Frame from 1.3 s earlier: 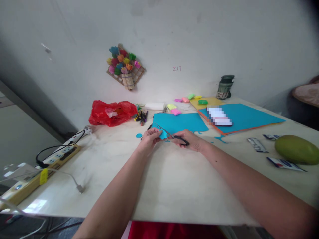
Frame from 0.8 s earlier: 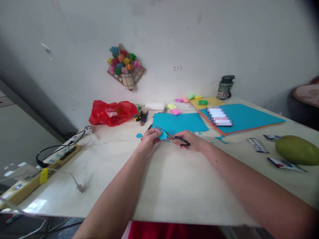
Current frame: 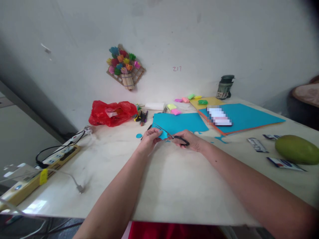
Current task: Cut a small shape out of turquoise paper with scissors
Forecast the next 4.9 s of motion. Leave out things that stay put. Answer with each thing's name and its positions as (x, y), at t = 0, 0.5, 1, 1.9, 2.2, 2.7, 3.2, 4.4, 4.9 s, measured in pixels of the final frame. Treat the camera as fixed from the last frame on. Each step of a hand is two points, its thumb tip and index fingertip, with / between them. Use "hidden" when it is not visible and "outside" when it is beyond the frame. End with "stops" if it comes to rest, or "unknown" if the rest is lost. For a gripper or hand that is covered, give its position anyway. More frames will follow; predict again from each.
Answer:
black-handled scissors: (173, 137) (173, 137) (173, 136) (172, 136) (172, 136) (176, 128) stops
left hand: (161, 132)/(160, 134) (162, 131)/(160, 134) (162, 132)/(161, 134) (162, 132)/(160, 134) (162, 132)/(160, 133) (166, 136)/(162, 136) (169, 136)/(165, 138) (170, 139)/(167, 138) (165, 131)/(160, 134)
right hand: (171, 141)/(170, 142) (171, 140)/(169, 142) (170, 140)/(167, 141) (169, 142)/(166, 141) (169, 141)/(167, 141) (172, 136)/(172, 131) (171, 139)/(170, 131) (170, 138)/(171, 130) (170, 135)/(173, 132)

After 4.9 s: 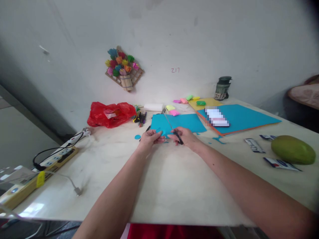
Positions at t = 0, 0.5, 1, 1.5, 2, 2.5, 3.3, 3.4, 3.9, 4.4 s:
black-handled scissors: (173, 130) (174, 135) (174, 137) stops
right hand: (168, 137)/(171, 133) (172, 140)/(173, 141) (172, 142)/(172, 143) (171, 144)/(171, 144) stops

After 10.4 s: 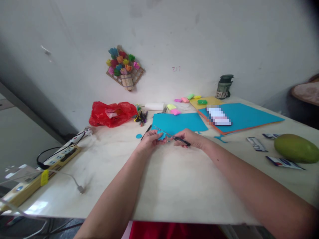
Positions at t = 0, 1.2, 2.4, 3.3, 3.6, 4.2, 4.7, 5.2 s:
right hand: (172, 144)/(170, 142) (173, 147)/(170, 142) (177, 143)/(177, 146) (175, 144)/(175, 145) (175, 144)/(174, 145) (175, 144)/(175, 145) (174, 143)/(173, 144) (174, 143)/(171, 143)

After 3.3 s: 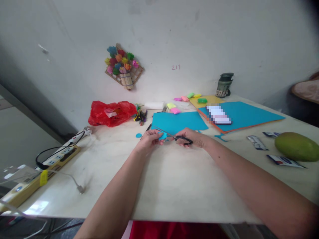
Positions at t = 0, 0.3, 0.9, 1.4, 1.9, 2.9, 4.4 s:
right hand: (175, 143)/(175, 144) (175, 143)/(174, 144) (174, 143)/(175, 144) (174, 142)/(173, 143) (174, 142)/(171, 142) (174, 143)/(173, 144) (173, 139)/(171, 138)

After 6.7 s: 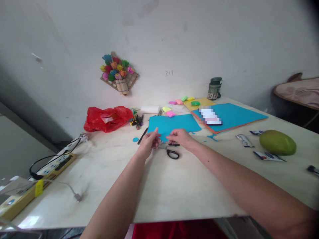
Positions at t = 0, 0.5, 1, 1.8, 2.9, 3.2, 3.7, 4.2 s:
small turquoise paper piece: (164, 138) (163, 138) (164, 136) (163, 138) (158, 134) (159, 133) (165, 139) (165, 137)
left hand: (159, 131)/(160, 137) (163, 134)/(161, 138) (162, 133)/(158, 138) (162, 134)/(161, 140) (156, 134)/(154, 136) (157, 135)/(155, 137) (163, 140)/(161, 140) (165, 138)/(161, 138)

